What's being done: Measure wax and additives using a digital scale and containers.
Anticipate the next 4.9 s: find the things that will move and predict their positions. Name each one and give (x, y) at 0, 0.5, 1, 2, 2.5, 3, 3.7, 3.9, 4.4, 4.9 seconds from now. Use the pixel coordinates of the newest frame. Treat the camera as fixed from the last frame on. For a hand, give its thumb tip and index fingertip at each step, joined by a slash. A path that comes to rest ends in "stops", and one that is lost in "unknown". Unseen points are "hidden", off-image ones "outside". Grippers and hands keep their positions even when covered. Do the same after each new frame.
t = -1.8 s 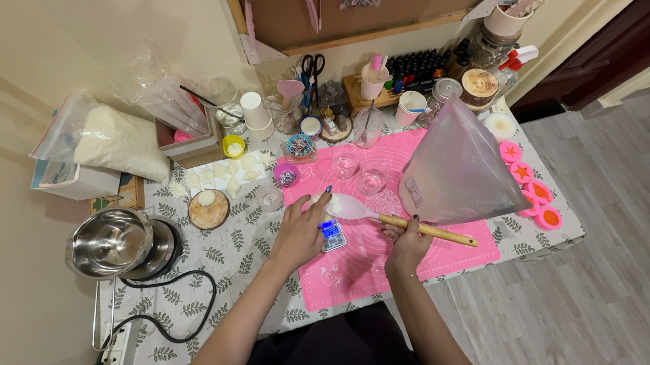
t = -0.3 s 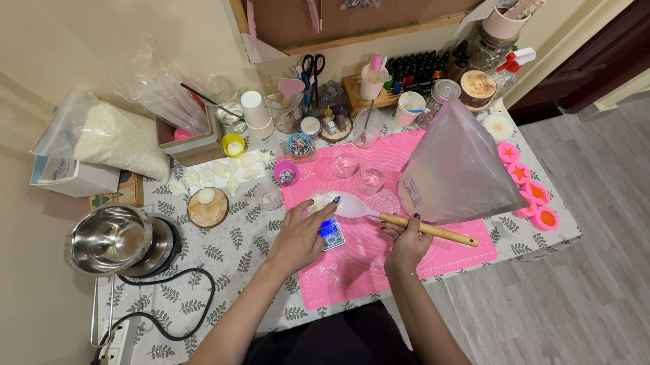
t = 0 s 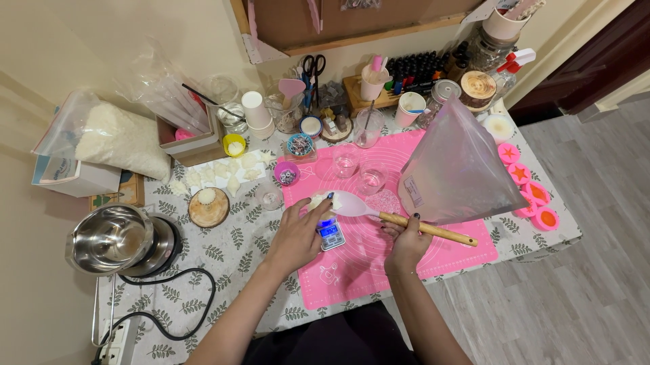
pink silicone spoon with wooden handle: (394, 219) (394, 219) (393, 219) (392, 218) (393, 219) (393, 219) (394, 219) (394, 219) (401, 219) (490, 217)
left hand: (315, 235)/(327, 198) (317, 235)/(326, 196) (319, 235)/(330, 197) (316, 217)/(325, 180) (313, 221)/(320, 186) (311, 226)/(313, 188) (311, 224)/(314, 188) (313, 224)/(316, 187) (297, 219)/(292, 180) (325, 197)/(308, 158)
right hand: (415, 216)/(414, 219) (414, 216)/(413, 220) (413, 215)/(412, 218) (412, 215)/(406, 218) (414, 215)/(412, 219) (416, 215)/(414, 219) (415, 216)/(414, 220) (416, 216)/(415, 220) (424, 216)/(415, 220) (529, 223)/(514, 224)

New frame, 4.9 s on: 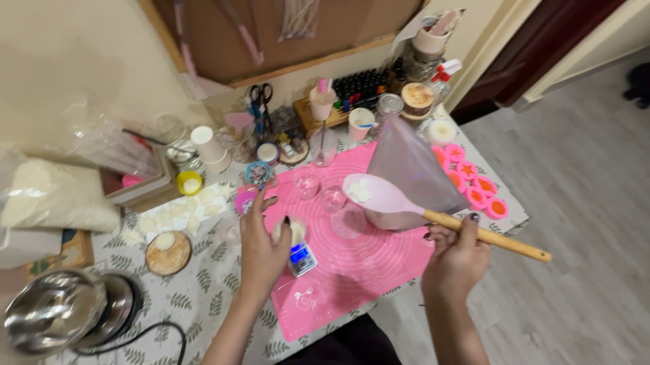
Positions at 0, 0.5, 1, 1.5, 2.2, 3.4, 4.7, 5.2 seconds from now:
pink silicone spoon with wooden handle: (439, 218) (543, 172) (541, 154) (525, 155) (410, 209) (130, 343) (173, 310) (185, 327)
translucent pinkish stand-up pouch: (408, 177) (417, 179) (422, 173) (421, 173) (407, 168) stops
left hand: (284, 225)/(260, 190) (410, 162)/(420, 123) (420, 138)/(446, 94) (414, 145)/(446, 83) (258, 231)/(244, 216) (150, 320)/(165, 303) (191, 299)/(208, 290) (199, 310)/(217, 302)
right hand: (471, 219)/(460, 221) (586, 171)/(570, 180) (580, 145)/(559, 155) (502, 151)/(505, 144) (443, 209)/(436, 200) (312, 239)/(317, 237) (325, 222)/(325, 218) (327, 223)/(325, 219)

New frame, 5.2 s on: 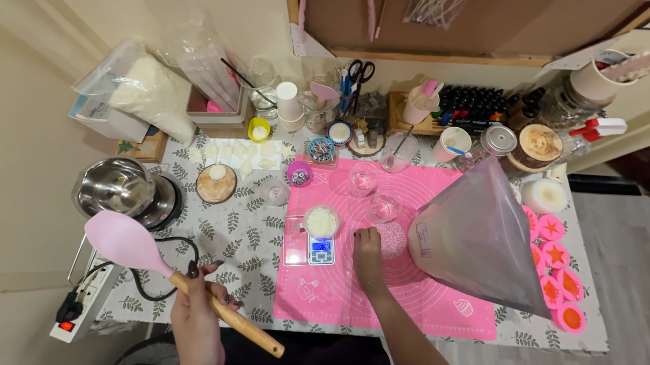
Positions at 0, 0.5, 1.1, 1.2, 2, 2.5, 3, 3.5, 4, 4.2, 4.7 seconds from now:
pink silicone spoon with wooden handle: (178, 280) (194, 269) (207, 267) (224, 271) (334, 89) (327, 101) stops
clear plastic measuring cup: (321, 222) (321, 222) (321, 222) (321, 222) (321, 222) (321, 222) (321, 222) (321, 229) (116, 254) outside (34, 200)
left hand: (196, 272)/(216, 269) (211, 265)/(230, 263) (203, 263)/(231, 257) (218, 264)/(245, 263) (239, 294)/(237, 278) (266, 276)/(260, 263) (310, 263)/(291, 220) (298, 240)/(298, 229) (72, 294)/(79, 280) outside (23, 185)/(25, 183)
right hand: (357, 238)/(357, 234) (537, 247)/(543, 242) (531, 252)/(539, 249) (500, 263)/(509, 236) (327, 89)/(328, 88) (324, 102)/(331, 99) (341, 131)/(352, 112) (317, 254)/(320, 205) (242, 254)/(239, 206) (223, 265)/(225, 232) (183, 269)/(194, 240)

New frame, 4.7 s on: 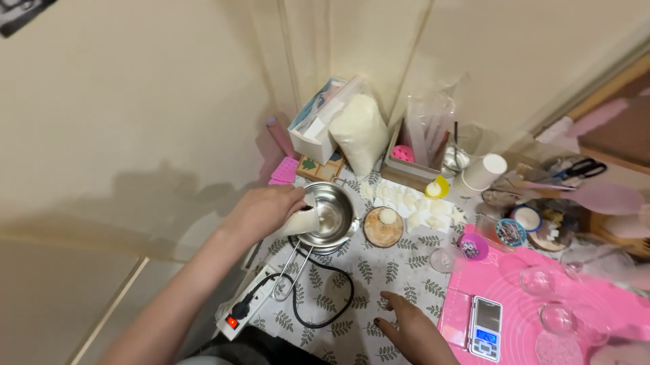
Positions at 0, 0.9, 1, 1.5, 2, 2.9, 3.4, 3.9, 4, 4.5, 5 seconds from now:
clear plastic measuring cup: (300, 217) (308, 210) (307, 210) (299, 210) (278, 221) (300, 217) (299, 217) (323, 209) (362, 228) (468, 293) (495, 311)
left hand: (304, 204)/(297, 200) (314, 198)/(313, 197) (312, 196)/(310, 193) (310, 195)/(302, 192) (256, 222)/(254, 213) (301, 205)/(293, 200) (307, 199)/(295, 195) (297, 221)/(293, 215) (338, 248)/(333, 247) (452, 307)/(448, 300) (482, 328)/(478, 317)
right hand: (378, 323)/(382, 292) (374, 309)/(382, 286) (373, 307)/(379, 281) (368, 300)/(375, 274) (368, 306)/(376, 281) (377, 316)/(385, 290) (391, 327)/(400, 298) outside outside outside outside

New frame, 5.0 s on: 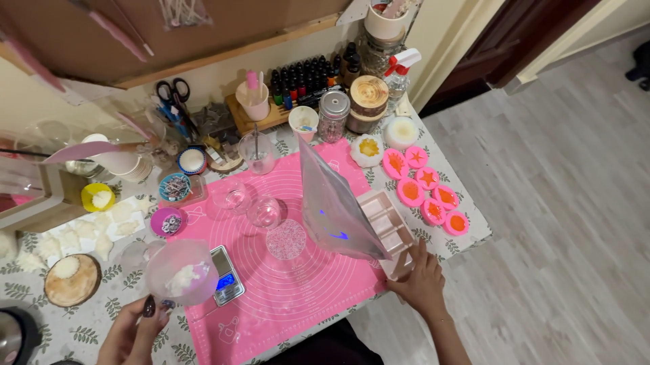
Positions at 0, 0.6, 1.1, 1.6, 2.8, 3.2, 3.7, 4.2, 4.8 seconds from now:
pink silicone spoon with wooden handle: (142, 128) (142, 128) (142, 128) (142, 128) (142, 128) (142, 128) (98, 116) outside outside
clear plastic measuring cup: (183, 274) (166, 301) (149, 324) (164, 309) (103, 347) outside outside outside outside
translucent pinkish stand-up pouch: (333, 210) (339, 207) (337, 140) (334, 137) (349, 128) stops
pale pink rectangular mold tray: (387, 232) (299, 265) stops
left hand: (154, 312)/(158, 300) (139, 342)/(149, 329) outside/(133, 353) (144, 342)/(153, 333) outside outside outside outside outside
right hand: (387, 284)/(425, 239) (345, 217)/(359, 198) (348, 128)/(357, 121) (345, 127)/(353, 116) (191, 313)/(184, 289) (161, 172)/(171, 149) (89, 114)/(91, 107) outside outside

